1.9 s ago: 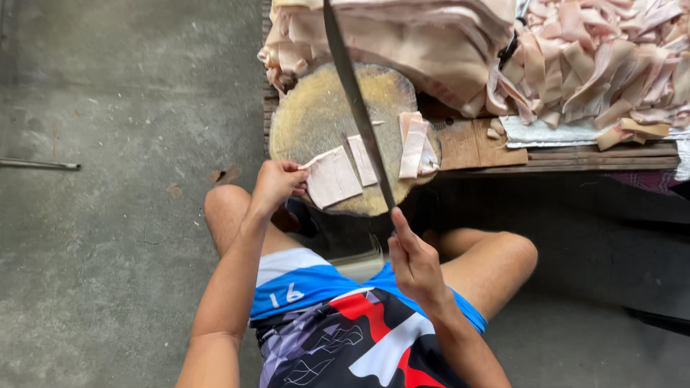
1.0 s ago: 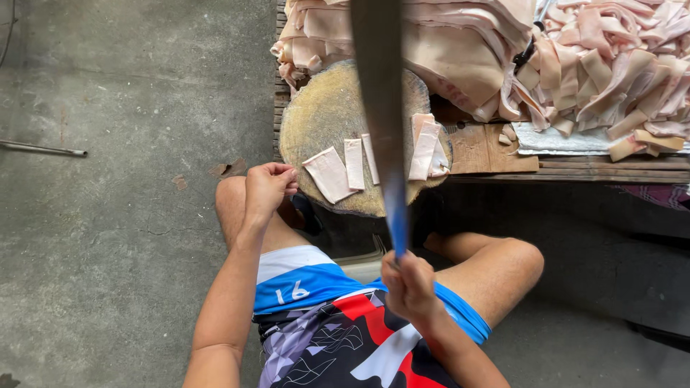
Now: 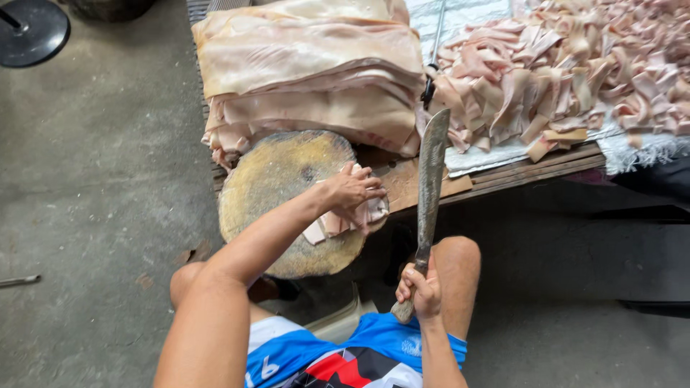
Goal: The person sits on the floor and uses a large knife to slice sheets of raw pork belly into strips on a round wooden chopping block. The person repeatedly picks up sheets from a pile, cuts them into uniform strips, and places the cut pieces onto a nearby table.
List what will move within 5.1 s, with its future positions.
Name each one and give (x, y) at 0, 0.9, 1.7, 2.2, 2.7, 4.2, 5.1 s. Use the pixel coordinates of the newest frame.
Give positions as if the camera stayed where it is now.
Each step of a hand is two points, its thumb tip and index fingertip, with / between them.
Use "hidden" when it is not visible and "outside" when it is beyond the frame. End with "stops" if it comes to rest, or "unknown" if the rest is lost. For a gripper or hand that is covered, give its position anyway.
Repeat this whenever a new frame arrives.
large knife: (428, 210) (422, 203) (407, 176) (413, 124) (433, 162) (344, 202) (346, 205)
bunch of pork strips: (354, 210) (348, 174) hidden hidden hidden hidden hidden
long pork skin sheet: (307, 48) (307, 48) (307, 48) (307, 48) (307, 48) (300, 209) (297, 212)
notched pork skin sheet: hidden hidden hidden (377, 94) (355, 41) (398, 109) (398, 109)
left hand: (360, 233)/(384, 194) (347, 190)/(341, 183) (377, 118)/(364, 90) (376, 105)/(373, 105) (338, 53)/(337, 57) (228, 215)/(232, 210) (224, 235)/(226, 226)
right hand: (409, 271)/(421, 242) (406, 262)/(418, 234) (400, 228)/(402, 216) (406, 162)/(412, 142) (429, 213)/(438, 188) (361, 257)/(366, 227) (369, 265)/(367, 239)

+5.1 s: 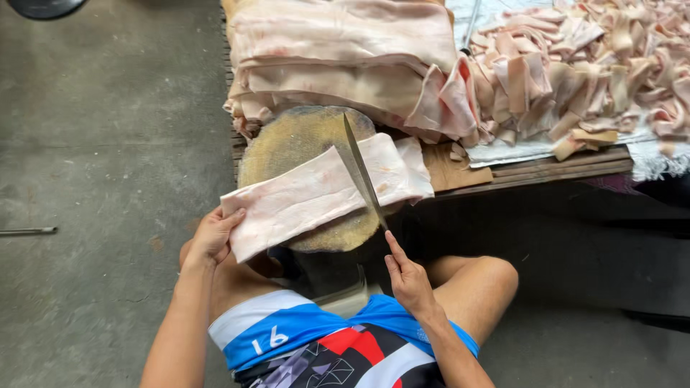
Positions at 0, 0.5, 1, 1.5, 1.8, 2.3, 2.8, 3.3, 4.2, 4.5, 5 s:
large knife: (370, 194) (348, 179) (353, 199) (334, 192) (345, 153) (349, 190) (330, 187) (329, 190) (327, 196) (340, 190) (330, 161)
long pork skin sheet: (318, 196) (319, 194) (317, 197) (314, 200) (312, 195) (304, 197) (311, 199) (309, 198) (311, 204) (313, 202) (332, 204)
left hand: (243, 211)/(245, 202) (243, 212)/(245, 203) (244, 213)/(247, 202) (255, 216)/(258, 205) (253, 212)/(256, 201) (254, 210)/(257, 200) (272, 206)/(274, 198) (267, 208)/(268, 199) (283, 204)/(285, 197) (285, 205)/(284, 193) (314, 197)/(313, 189)
right hand: (387, 257)/(388, 230) (375, 252)/(377, 220) (374, 254)/(374, 229) (359, 257)/(358, 230) (378, 263)/(383, 228) (374, 254)/(375, 229) (354, 248)/(351, 220) (373, 260)/(377, 238) (360, 257)/(354, 233) (368, 250)/(365, 224) (361, 262)/(365, 234)

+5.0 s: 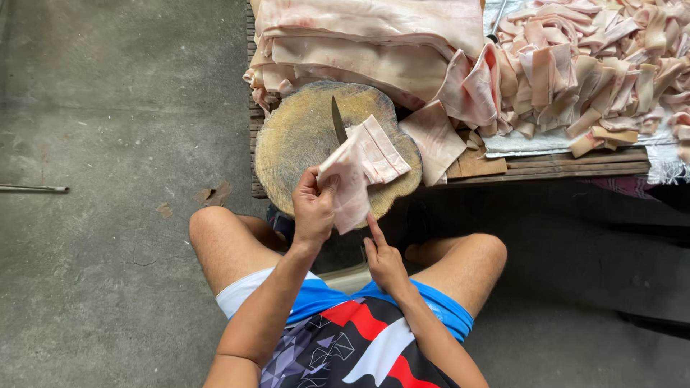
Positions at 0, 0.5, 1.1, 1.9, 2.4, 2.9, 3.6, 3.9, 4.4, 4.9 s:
large knife: (345, 145) (365, 163) (490, 147) (326, 183) (390, 131) (351, 190) (478, 180) (415, 182) (410, 184) (422, 187)
long pork skin sheet: (345, 185) (324, 177) (321, 178) (312, 183) (315, 182) (324, 180) (342, 191) hidden hidden hidden
bunch of pork strips: (381, 151) (381, 151) (381, 151) (381, 151) (381, 151) (381, 151) (400, 153) (376, 151) (374, 166) (369, 164)
left hand: (329, 176)/(328, 169) (309, 193)/(310, 190) (302, 195)/(304, 190) (305, 195)/(307, 196) (296, 201)/(298, 205) (316, 187)/(315, 177) (399, 190)/(406, 163) (326, 202)/(374, 153) (343, 191)/(385, 157) (360, 173)/(361, 156)
right hand: (368, 245)/(374, 219) (384, 232)/(387, 204) (402, 268)/(411, 242) (354, 250)/(354, 225) (389, 262)/(404, 234) (374, 252)/(378, 223) (441, 245)/(442, 240) (410, 241)/(412, 237) (399, 235)/(395, 230) (417, 234)/(405, 233)

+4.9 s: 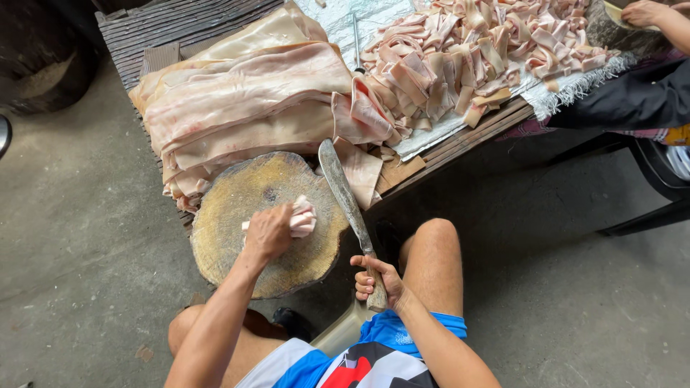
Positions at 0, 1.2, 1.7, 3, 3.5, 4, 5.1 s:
large knife: (354, 216) (414, 185) (393, 180) (378, 183) (308, 197) (289, 178) (280, 199)
bunch of pork strips: (293, 219) (383, 90) hidden hidden hidden hidden hidden
notched pork skin sheet: (361, 114) (352, 135) (316, 60) (321, 48) (276, 219) (266, 221) (260, 224)
left hand: (293, 228)/(287, 211) (368, 117)/(365, 114) (270, 67)/(271, 62) (307, 37)/(320, 31) (220, 253)/(223, 250) (211, 250)/(217, 251) (207, 258)/(213, 253)
right hand: (368, 259)/(357, 263) (384, 251)/(384, 243) (377, 261)/(375, 253) (389, 242)/(370, 230) (349, 254)/(346, 233) (343, 246)/(338, 215) (327, 256)/(320, 228)

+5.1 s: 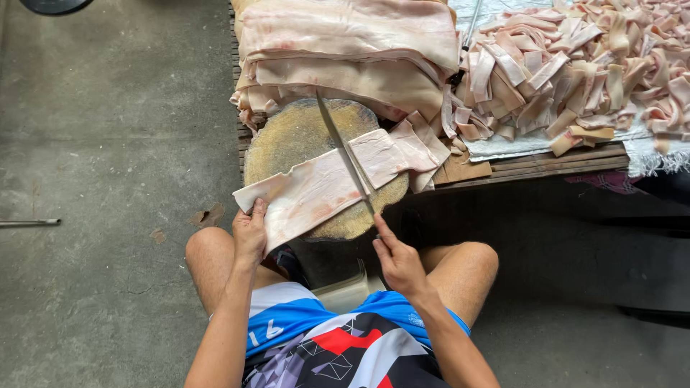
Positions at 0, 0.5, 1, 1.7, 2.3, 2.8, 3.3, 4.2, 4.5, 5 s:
large knife: (353, 175) (353, 190) (335, 189) (353, 175) (332, 188) (315, 199) (370, 165) (310, 187) (383, 153) (350, 191)
notched pork skin sheet: (318, 189) (315, 195) (306, 200) (302, 202) (291, 212) (301, 209) (304, 209) (298, 206) (303, 203) (297, 203)
left hand: (260, 202)/(266, 199) (260, 203)/(263, 198) (263, 208)/(269, 203) (263, 209)/(269, 204) (267, 206)/(271, 203) (275, 210)/(279, 204) (273, 210)/(277, 205) (268, 202)/(271, 208) (271, 203)/(275, 207) (301, 201)/(285, 176)
right hand: (378, 246)/(380, 217) (374, 250)/(374, 225) (358, 252)/(358, 224) (377, 252)/(378, 224) (361, 249)/(361, 225) (343, 265)/(341, 238) (364, 281)/(368, 257) (344, 265)/(343, 232) (354, 279)/(361, 251) (369, 250)/(372, 224)

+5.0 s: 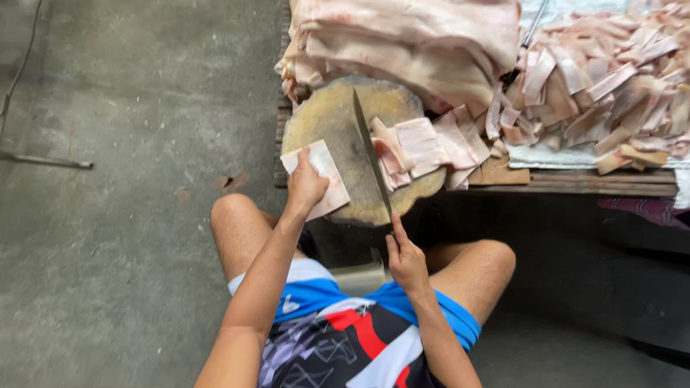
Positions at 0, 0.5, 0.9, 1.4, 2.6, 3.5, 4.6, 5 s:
large knife: (376, 172) (395, 178) (357, 174) (430, 137) (399, 175) (346, 163) (455, 180) (460, 182)
notched pork skin sheet: (320, 179) (340, 170) (330, 177) (329, 172) (319, 170) (319, 172) hidden hidden
bunch of pork strips: (390, 153) (390, 153) (390, 153) (390, 153) (390, 153) (390, 153) (414, 137) (397, 151)
left hand: (325, 178)/(311, 150) (316, 188)/(311, 172) (299, 171)/(306, 163) (297, 166)/(299, 156) (300, 168)/(302, 164) (312, 185)/(317, 192) (389, 147)/(397, 132) (355, 184)/(385, 160)
right hand: (388, 234)/(395, 208) (399, 238)/(410, 208) (380, 250)/(382, 223) (407, 259)/(424, 243) (399, 247)/(410, 220) (370, 237)/(372, 208) (435, 246)/(432, 239) (439, 244)/(436, 235)

